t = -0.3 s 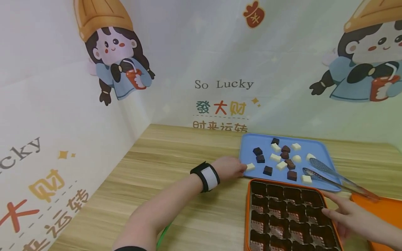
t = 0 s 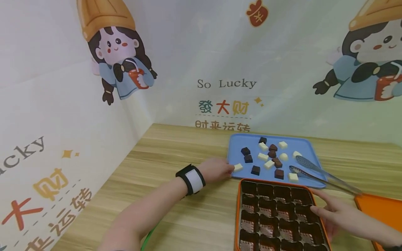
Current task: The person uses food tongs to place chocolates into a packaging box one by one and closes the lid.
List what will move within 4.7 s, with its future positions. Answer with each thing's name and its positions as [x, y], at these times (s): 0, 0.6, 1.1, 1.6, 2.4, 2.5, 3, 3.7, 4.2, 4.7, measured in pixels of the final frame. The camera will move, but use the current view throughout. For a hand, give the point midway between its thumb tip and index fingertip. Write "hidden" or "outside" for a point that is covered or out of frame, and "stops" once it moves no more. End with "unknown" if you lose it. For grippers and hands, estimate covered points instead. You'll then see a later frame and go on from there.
blue plastic tray: [273, 160] [256, 157] stops
orange compartment box: [280, 219] [254, 220] stops
metal food tongs: [320, 175] [320, 175] [320, 175] [320, 175] [293, 167] [293, 167] [293, 161] [288, 165] [284, 166] [283, 164]
square white chocolate: [293, 177] [293, 177] [293, 177] [293, 177] [293, 177] [293, 177] [293, 177] [293, 177] [271, 173] [272, 169]
left hand: [223, 171] [209, 170] [207, 170] [209, 168] [217, 189] stops
right hand: [296, 192] [270, 189] [267, 190] [270, 191] [284, 165] [284, 165] [285, 161] [284, 160] [280, 160] [279, 158]

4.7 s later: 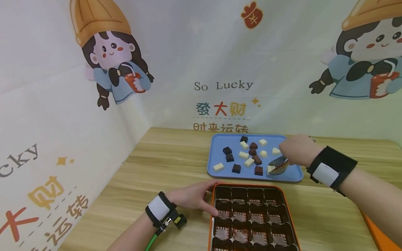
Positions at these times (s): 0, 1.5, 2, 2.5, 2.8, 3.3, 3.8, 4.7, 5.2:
metal food tongs: [281, 163] hidden [229, 178] [267, 149] [266, 145] [267, 148] [266, 150] [259, 169] [244, 186]
square white chocolate: [271, 169] hidden [223, 199] stops
round white chocolate: [264, 153] [264, 153] [264, 153] [264, 153] [264, 153] [264, 153] [263, 153] [244, 174] [237, 191]
right hand: [278, 158] [219, 181] [233, 166] [265, 146] [266, 137] [265, 138] [264, 140] [261, 165] [247, 174]

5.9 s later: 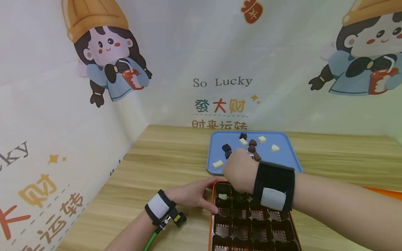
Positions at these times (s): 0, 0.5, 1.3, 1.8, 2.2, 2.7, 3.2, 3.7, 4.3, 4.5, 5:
metal food tongs: [259, 161] [269, 147] [288, 143] [286, 145] [285, 149] [284, 156] [272, 186] [258, 195] [256, 199] [257, 187] [280, 141]
heart-shaped white chocolate: [275, 148] [275, 148] [275, 148] [274, 147] [270, 151] [265, 157] [255, 190] [252, 195] [252, 198] stops
right hand: [233, 175] [269, 148] [287, 142] [284, 142] unknown

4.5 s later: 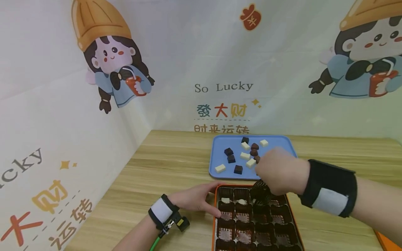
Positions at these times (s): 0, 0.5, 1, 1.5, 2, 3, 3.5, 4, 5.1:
metal food tongs: [259, 190] [282, 144] [291, 138] [273, 143] [268, 142] [293, 168] [288, 191] [279, 197] [276, 171]
square white chocolate: [264, 143] [264, 143] [264, 143] [264, 143] [262, 143] [272, 167] [274, 194] [272, 198] [274, 203]
right hand: [261, 176] [282, 144] [289, 143] [272, 145] [266, 145] [289, 168] [290, 188] [278, 181] [275, 170]

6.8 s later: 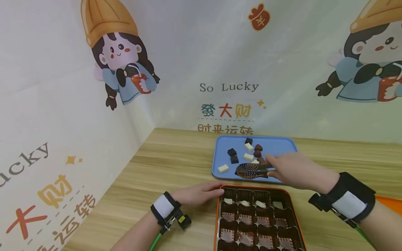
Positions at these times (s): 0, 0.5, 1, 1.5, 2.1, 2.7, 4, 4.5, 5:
metal food tongs: [258, 170] [252, 194] [235, 205] [235, 203] [234, 201] [258, 165] [236, 159] [260, 161] [270, 203]
square dark chocolate: [239, 171] [232, 196] [227, 208] hidden hidden [229, 217] stops
square dark chocolate: [234, 160] [234, 160] [234, 160] [234, 160] [234, 160] [234, 160] [231, 160] [240, 161] [249, 203]
right hand: [258, 168] [255, 191] [239, 198] [223, 198] [239, 190] [257, 166] [237, 156] [258, 164] [271, 200]

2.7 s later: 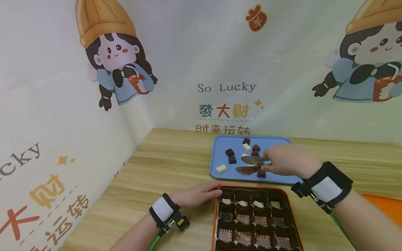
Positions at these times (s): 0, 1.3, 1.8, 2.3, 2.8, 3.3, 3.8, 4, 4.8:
metal food tongs: [256, 165] [234, 159] [257, 161] [267, 202] [252, 208] [244, 214] [255, 179] [256, 161] [238, 147]
square dark chocolate: [232, 160] [229, 161] [238, 161] [247, 203] [241, 211] [242, 215] [243, 219] stops
right hand: [255, 166] [235, 156] [255, 164] [269, 200] [259, 202] [243, 199] [255, 175] [254, 158] [236, 142]

